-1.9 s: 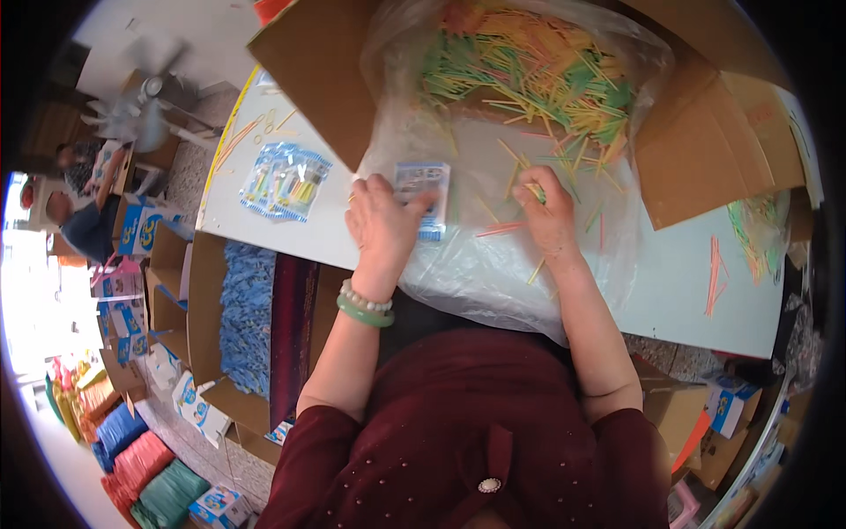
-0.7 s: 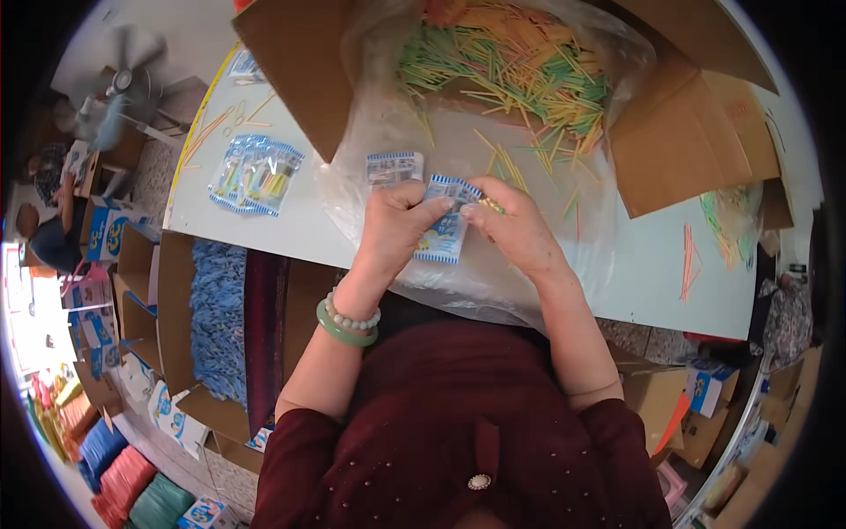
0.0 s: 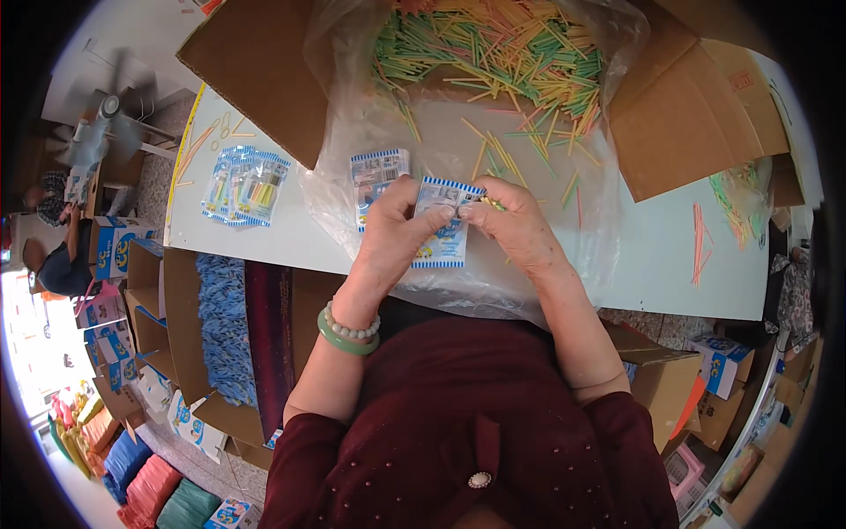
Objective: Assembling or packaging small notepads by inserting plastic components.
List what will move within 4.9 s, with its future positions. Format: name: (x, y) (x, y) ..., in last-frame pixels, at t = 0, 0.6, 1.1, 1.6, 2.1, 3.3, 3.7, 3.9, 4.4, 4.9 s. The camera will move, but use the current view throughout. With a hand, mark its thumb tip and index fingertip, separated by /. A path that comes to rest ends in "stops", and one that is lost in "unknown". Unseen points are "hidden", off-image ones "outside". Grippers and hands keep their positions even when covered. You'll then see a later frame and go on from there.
blue and white plastic packet: (443, 225) (447, 228) (434, 231) (440, 234) (464, 244) (466, 258) stops
bunch of colored plastic sticks: (493, 204) (492, 202) (492, 201) (495, 193) (499, 182) (497, 204) (488, 206) stops
left hand: (451, 208)/(442, 216) (445, 226)/(422, 237) (432, 221)/(407, 235) (439, 233)/(430, 234) (457, 239)/(447, 240) (468, 248)/(457, 247) stops
right hand: (464, 212)/(457, 206) (463, 211)/(462, 209) (479, 198)/(471, 188) (458, 211)/(458, 212) (533, 133)/(512, 145) (510, 166)/(503, 181) (493, 162)/(493, 177) (489, 168)/(490, 180) (497, 176)/(500, 183) (491, 169)/(487, 165)

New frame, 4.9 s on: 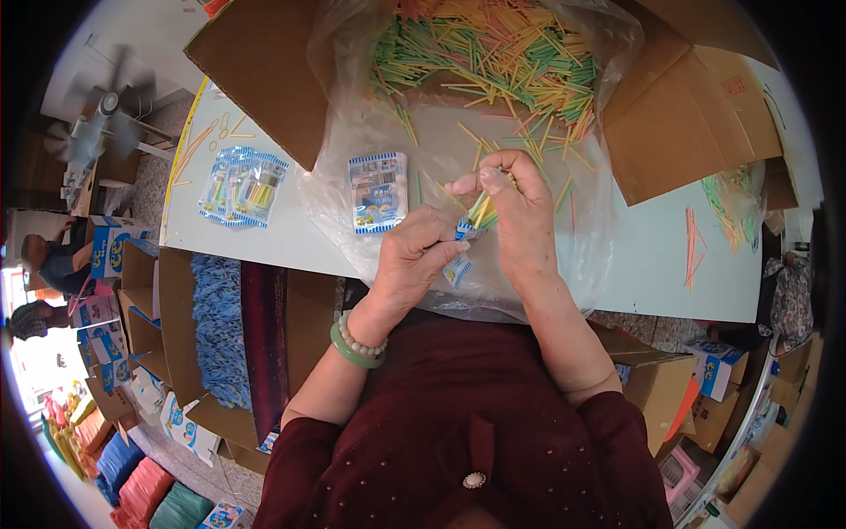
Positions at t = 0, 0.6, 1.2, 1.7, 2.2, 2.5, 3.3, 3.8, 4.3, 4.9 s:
blue and white plastic packet: (459, 258) (456, 254) (465, 243) (480, 217) (483, 181) (474, 200) (236, 198) (262, 211) stops
bunch of colored plastic sticks: (484, 209) (479, 212) (493, 200) (480, 205) (490, 181) hidden hidden hidden hidden hidden
bunch of colored plastic sticks: hidden hidden hidden hidden hidden hidden hidden (494, 164) (500, 141) (523, 149)
left hand: (464, 249)/(453, 247) (454, 238)/(448, 236) (464, 225)/(455, 223) (471, 205)/(472, 204) (461, 180)/(472, 173) (466, 198)/(473, 179) (280, 185)/(272, 188) (462, 262)/(459, 256) (465, 283)/(458, 274) (462, 286)/(456, 274)
right hand: (487, 173)/(484, 169) (478, 185)/(477, 192) (517, 170)/(508, 182) (483, 177)/(481, 184) (486, 199)/(485, 170) (479, 216)/(477, 200) (478, 217)/(479, 205) (523, 243)/(524, 209) (499, 172)/(486, 149) (536, 150)/(542, 136)

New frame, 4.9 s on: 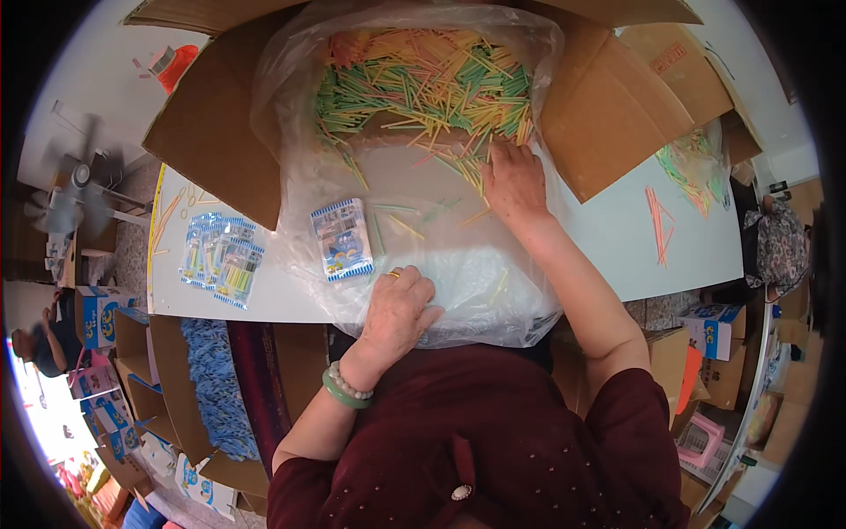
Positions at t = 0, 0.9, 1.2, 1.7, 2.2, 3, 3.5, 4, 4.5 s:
bunch of colored plastic sticks: (469, 172) (421, 191) (443, 198) (430, 193) (417, 190) (417, 189) (402, 191) (411, 210) (389, 195)
left hand: (433, 313)/(425, 304) (436, 313)/(428, 302) (444, 304)/(442, 267) (446, 309)/(457, 271) (449, 302)/(456, 270) (433, 280)/(432, 256) stops
right hand: (482, 169)/(486, 154) (428, 178)/(427, 154) (496, 209)/(486, 194) (458, 205)/(444, 171) (446, 198)/(441, 176) (448, 196)/(448, 174) (433, 184)/(434, 177) (436, 223)/(409, 190) (403, 203)/(402, 187)

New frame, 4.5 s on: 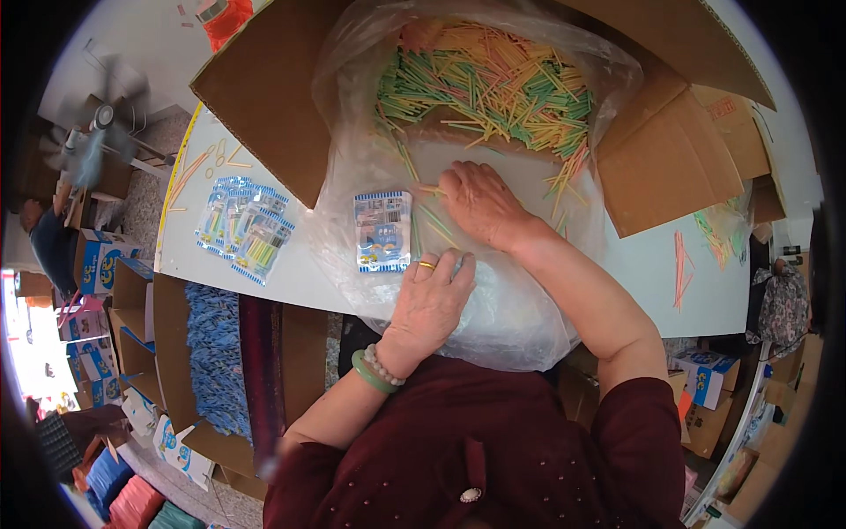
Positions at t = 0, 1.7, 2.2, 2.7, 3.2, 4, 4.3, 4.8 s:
blue and white plastic packet: (382, 231) (382, 231) (394, 215) (381, 226) (454, 244) (463, 239) (473, 245) (430, 269)
bunch of colored plastic sticks: (435, 193) (492, 202) (485, 211) hidden hidden hidden hidden (502, 244)
left hand: (465, 289)/(469, 261) (468, 219)/(464, 190) (395, 218)/(360, 213) (353, 219)/(348, 216) (452, 235)/(445, 228) (457, 248)/(440, 253) (455, 258)/(447, 254) (430, 271)/(414, 279)
right hand: (446, 203)/(448, 187) (477, 207)/(477, 188) (483, 213)/(479, 202) (484, 210)/(476, 198) (478, 228)/(470, 224) (477, 236)/(474, 236) (479, 237)/(471, 233) (509, 207)/(506, 212)

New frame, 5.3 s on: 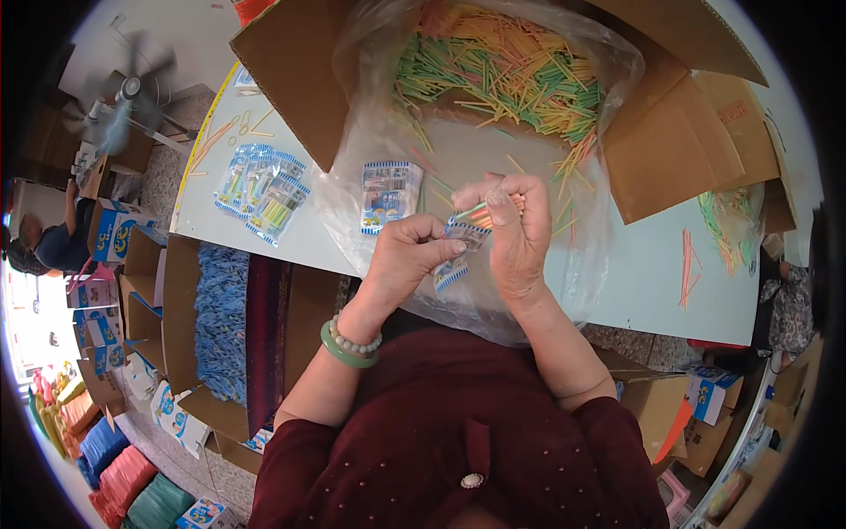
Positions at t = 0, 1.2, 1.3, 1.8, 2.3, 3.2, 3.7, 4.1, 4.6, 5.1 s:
blue and white plastic packet: (455, 254) (467, 257) (459, 245) (452, 222) (467, 224) (277, 180) (275, 175) (279, 172) (274, 193) (274, 193)
bunch of colored plastic sticks: (485, 213) (468, 226) (465, 223) (455, 212) hidden hidden hidden hidden hidden hidden
blue and white plastic packet: (390, 196) (390, 196) (390, 196) (390, 196) (390, 196) (390, 196) (390, 196) (390, 196) (390, 196) (420, 183)
left hand: (459, 248)/(448, 251) (474, 240)/(487, 245) (462, 226)/(478, 229) (439, 211)/(455, 193) (463, 223)/(467, 216) (299, 180)/(287, 172) (314, 182)/(281, 157) (310, 173)/(280, 152) (419, 231)/(423, 220) (408, 207)/(388, 190)
right hand: (494, 196)/(497, 194) (485, 212)/(479, 212) (466, 225)/(464, 206) (478, 232)/(478, 221) (455, 237)/(449, 223) (426, 252)/(421, 247) (436, 251)/(430, 249) (460, 259)/(455, 257) (478, 194)/(481, 194) (442, 182)/(452, 175)

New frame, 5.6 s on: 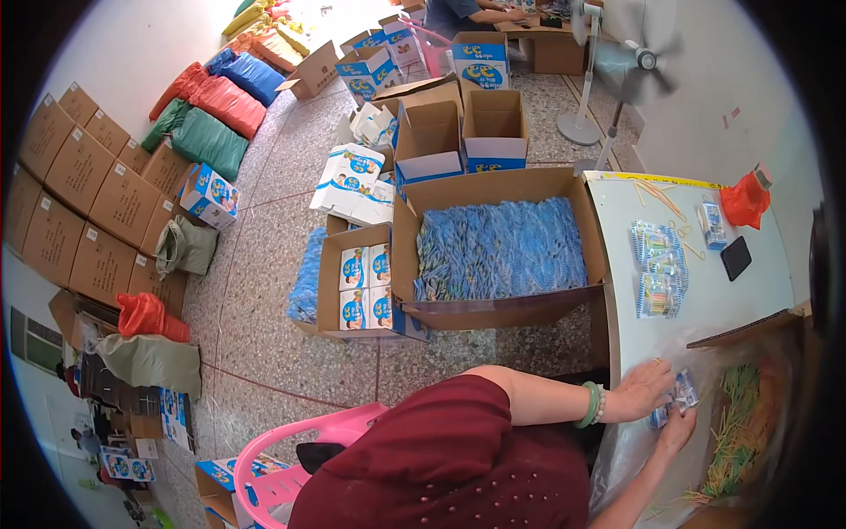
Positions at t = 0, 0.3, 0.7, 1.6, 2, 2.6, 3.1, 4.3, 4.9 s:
blue and white plastic packet: (677, 398) (675, 399) (674, 399) (658, 453) (642, 456) (641, 458) (646, 462) (625, 491) (624, 493)
bunch of colored plastic sticks: hidden hidden hidden hidden hidden hidden (725, 434) (658, 480) (656, 482)
left hand: (662, 398)/(668, 380) (660, 393)/(668, 378) (658, 391)/(671, 373) (666, 439)/(661, 446) (641, 448)/(644, 452) (639, 453)/(640, 457) (642, 455)/(643, 458) (618, 485)/(621, 481) (617, 487)/(622, 482)
right hand: (673, 404)/(676, 409) (673, 410)/(679, 400) (670, 408)/(679, 400) (660, 451)/(646, 461) (707, 424)/(705, 427) (723, 382)/(723, 379) (716, 434)/(715, 428) (650, 486)/(656, 486) (647, 494)/(650, 493)

